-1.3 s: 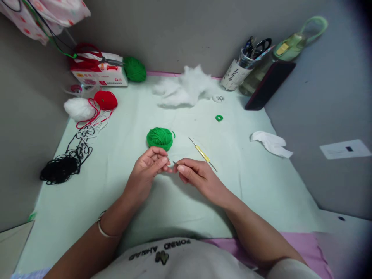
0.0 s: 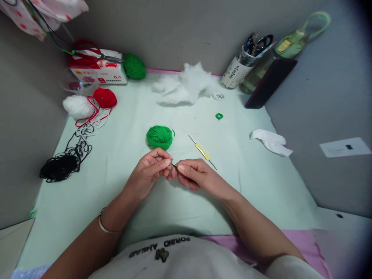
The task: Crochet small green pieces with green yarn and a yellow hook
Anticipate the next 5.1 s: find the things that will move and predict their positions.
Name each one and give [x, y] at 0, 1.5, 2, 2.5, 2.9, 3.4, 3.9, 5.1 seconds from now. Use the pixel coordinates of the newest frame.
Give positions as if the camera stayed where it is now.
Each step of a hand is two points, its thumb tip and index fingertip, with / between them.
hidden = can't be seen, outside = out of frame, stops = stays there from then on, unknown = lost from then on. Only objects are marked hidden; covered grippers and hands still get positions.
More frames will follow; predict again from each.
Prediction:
orange-handled thread snips: [177, 167] [175, 167] [185, 177] [190, 181] [192, 173] [190, 161] [192, 159] [176, 163]
right hand: [177, 165]/[174, 180] [175, 166]/[175, 180] [177, 164]/[176, 180] [179, 167]/[178, 185] [184, 157]/[175, 174] [174, 162]/[176, 162] [177, 160]/[181, 165] [178, 165]/[175, 169]

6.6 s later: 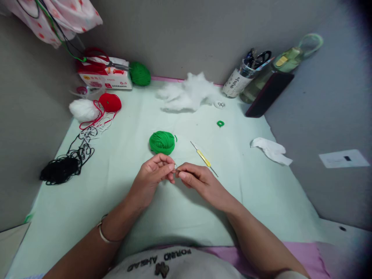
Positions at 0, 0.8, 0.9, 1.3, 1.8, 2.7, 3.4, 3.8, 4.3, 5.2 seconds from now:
orange-handled thread snips: [178, 171] [187, 181] [187, 182] [188, 181] [191, 183] [179, 176] [198, 172] [196, 166] [194, 168] [195, 175]
left hand: [177, 164]/[174, 165] [179, 170]/[177, 172] [179, 168]/[177, 170] [179, 166]/[177, 169] [180, 167]/[178, 170] [179, 170]/[176, 173] [181, 169]/[179, 168] [179, 165]/[177, 167] [177, 169]/[179, 170] [177, 171]/[175, 177]
right hand: [179, 173]/[174, 182] [181, 172]/[182, 186] [181, 173]/[182, 187] [182, 171]/[180, 186] [181, 171]/[180, 186] [179, 177]/[180, 193] [179, 176]/[179, 170] [181, 167]/[184, 172] [180, 170]/[182, 174] [181, 172]/[183, 178]

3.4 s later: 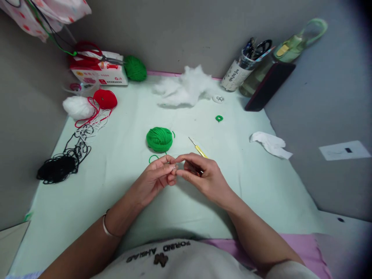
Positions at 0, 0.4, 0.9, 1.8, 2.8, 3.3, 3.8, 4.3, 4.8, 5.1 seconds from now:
orange-handled thread snips: [195, 167] [193, 162] [191, 163] [193, 170] [198, 158] [190, 159] [181, 160] [177, 166] stops
small metal ring: [176, 167] [178, 163] [176, 163] [176, 167] [174, 160] [173, 158] [172, 157] [171, 161] stops
left hand: [178, 165]/[176, 164] [176, 161]/[175, 163] [174, 164]/[176, 166] [175, 167]/[172, 173] [174, 158]/[172, 164] [171, 157]/[169, 161] [172, 156]/[170, 154] [172, 158]/[170, 159] [173, 159]/[171, 161] [174, 160]/[172, 162]
right hand: [176, 172]/[176, 166] [178, 163]/[181, 167] [177, 165]/[179, 170] [178, 168]/[181, 174] [183, 157]/[185, 163] [188, 161]/[178, 154] [182, 165]/[180, 166] [177, 171]/[174, 171] stops

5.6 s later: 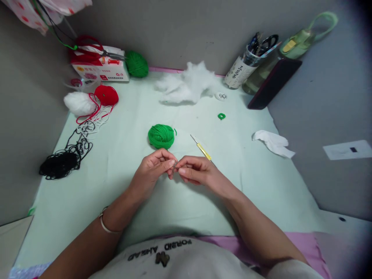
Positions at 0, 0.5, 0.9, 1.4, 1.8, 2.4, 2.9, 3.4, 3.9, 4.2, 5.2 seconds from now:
orange-handled thread snips: [180, 170] [181, 172] [181, 173] [190, 178] [191, 178] [188, 162] [190, 159] [197, 166] [189, 174] [188, 159] [178, 165]
left hand: [177, 160]/[175, 163] [178, 161]/[175, 164] [177, 160]/[174, 164] [179, 162]/[174, 165] [178, 160]/[175, 165] [177, 159]/[174, 161] [179, 159]/[175, 162] [179, 162]/[176, 162] [179, 163]/[178, 162] [173, 158]/[171, 156] [173, 156]/[171, 157]
right hand: [178, 170]/[176, 175] [178, 170]/[176, 175] [179, 170]/[176, 175] [179, 169]/[177, 176] [181, 165]/[177, 176] [173, 163]/[179, 165] [176, 160]/[180, 164] [185, 162]/[182, 164] [189, 164]/[178, 165] [181, 164]/[181, 161] [179, 168]/[170, 166]

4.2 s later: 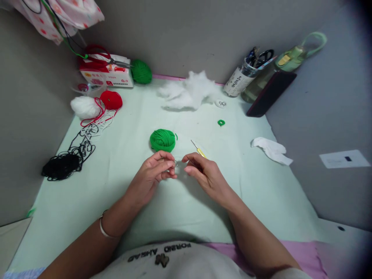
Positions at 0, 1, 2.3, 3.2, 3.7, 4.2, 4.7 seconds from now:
orange-handled thread snips: [188, 164] [179, 169] [180, 172] [178, 169] [178, 171] [192, 183] [194, 164]
right hand: [182, 168]/[182, 165] [180, 172]/[171, 170] [182, 173]/[172, 174] [179, 172]/[170, 170] [180, 173]/[172, 175] [181, 173]/[175, 181] [183, 170]/[182, 168]

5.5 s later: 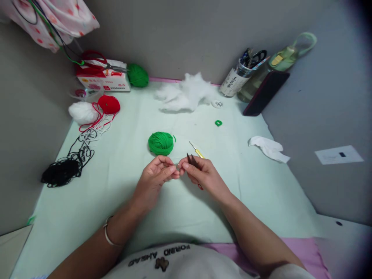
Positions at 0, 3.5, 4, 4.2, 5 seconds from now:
orange-handled thread snips: [194, 166] [235, 96] [236, 94] [237, 94] [190, 160]
right hand: [181, 165]/[178, 170] [222, 95]/[223, 98] [225, 93]/[227, 95] [225, 92]/[227, 93] [171, 164]/[174, 166]

